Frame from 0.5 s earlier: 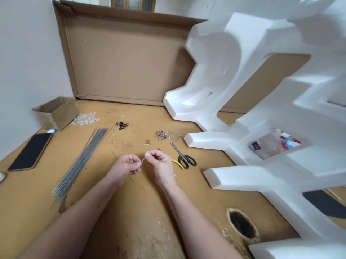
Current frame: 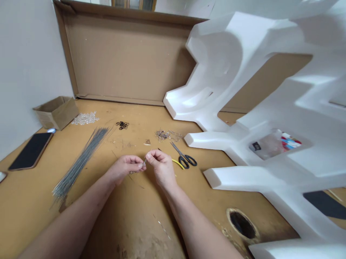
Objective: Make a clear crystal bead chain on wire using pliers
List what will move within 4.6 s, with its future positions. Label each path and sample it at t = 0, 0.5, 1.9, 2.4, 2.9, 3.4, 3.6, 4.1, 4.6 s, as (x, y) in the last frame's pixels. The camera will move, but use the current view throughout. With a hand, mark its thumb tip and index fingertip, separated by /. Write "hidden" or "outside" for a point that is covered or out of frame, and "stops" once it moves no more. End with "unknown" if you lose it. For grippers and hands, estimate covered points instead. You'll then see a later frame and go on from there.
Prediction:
thin wire with clear crystal beads: (145, 161) (140, 161) (122, 149) (112, 145) (113, 146) (126, 155) stops
short thin silver wire: hidden hidden hidden (130, 143) (127, 139) (129, 151) (127, 157) (127, 151) (127, 151)
left hand: (145, 165)/(143, 165) (144, 163)/(140, 164) (127, 148)/(123, 149) (115, 142)/(111, 142) (115, 142)/(112, 141) (127, 149)/(125, 147) (128, 150)/(126, 149) stops
right hand: (145, 154)/(147, 159) (141, 156)/(143, 162) (139, 154)/(139, 155) (133, 144)/(129, 144) (130, 145)/(128, 147) (126, 155)/(129, 158) (126, 157)/(128, 159) stops

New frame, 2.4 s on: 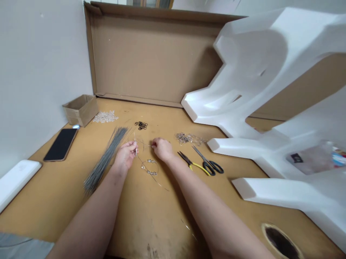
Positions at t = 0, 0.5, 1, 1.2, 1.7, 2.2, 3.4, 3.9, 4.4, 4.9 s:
thin wire with clear crystal beads: (136, 147) (137, 148) (150, 158) (151, 161) (153, 160) (152, 160) (155, 158) (157, 159) (169, 166) (168, 170)
short thin silver wire: (151, 145) (149, 142) (155, 155) (154, 160) (153, 154) (152, 154) (156, 153) (157, 154) hidden hidden
left hand: (138, 143)/(135, 143) (138, 143)/(136, 143) (151, 152)/(149, 150) (152, 153)/(150, 152) (155, 153)/(152, 152) (155, 153)/(153, 154) (157, 151)/(154, 153) (160, 153)/(156, 154) (169, 166)/(168, 163) (168, 174)/(170, 167)
right hand: (154, 147)/(150, 147) (152, 148)/(151, 150) (154, 159)/(155, 161) (153, 161)/(154, 162) (151, 162)/(153, 164) (151, 163)/(152, 164) (153, 163)/(154, 168) (152, 164)/(156, 169) (165, 170)/(167, 175) (163, 173)/(164, 179)

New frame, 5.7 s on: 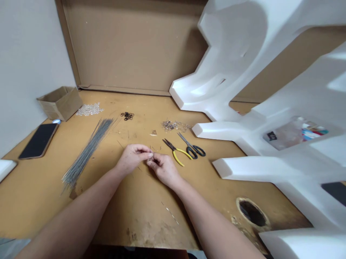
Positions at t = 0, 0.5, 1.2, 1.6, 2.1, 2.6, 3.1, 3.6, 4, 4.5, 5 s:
thin wire with clear crystal beads: (152, 155) (151, 157) (151, 156) (149, 157) (147, 158) (147, 161) (148, 159) (146, 160) (145, 159) (148, 158) (148, 160)
left hand: (152, 155)/(151, 154) (153, 153)/(152, 152) (153, 151)/(151, 151) (152, 149)/(150, 149) (150, 150)/(148, 148) (152, 150)/(150, 155) (151, 148)/(148, 155) (149, 148)/(146, 153) (149, 148)/(145, 155) (150, 145)/(149, 152) (149, 148)/(149, 152)
right hand: (148, 161)/(150, 166) (145, 166)/(150, 169) (144, 164)/(150, 169) (143, 167)/(149, 171) (143, 169)/(147, 171) (143, 169)/(148, 172) (145, 169)/(149, 171) (141, 169)/(148, 171) (142, 168)/(148, 172) (144, 165)/(150, 167) (144, 168)/(149, 171)

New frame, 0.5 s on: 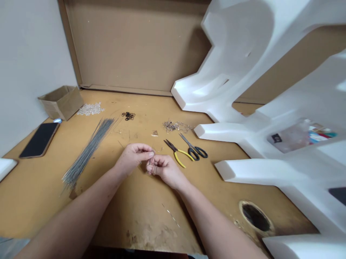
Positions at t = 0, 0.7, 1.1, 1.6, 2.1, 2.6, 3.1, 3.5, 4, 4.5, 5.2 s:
left hand: (154, 154)/(153, 154) (154, 152)/(153, 152) (153, 151)/(151, 150) (151, 151)/(149, 149) (153, 152)/(151, 156) (152, 149)/(149, 156) (150, 149)/(147, 154) (150, 149)/(146, 156) (151, 146)/(150, 153) (151, 149)/(150, 153) (120, 133)/(122, 134)

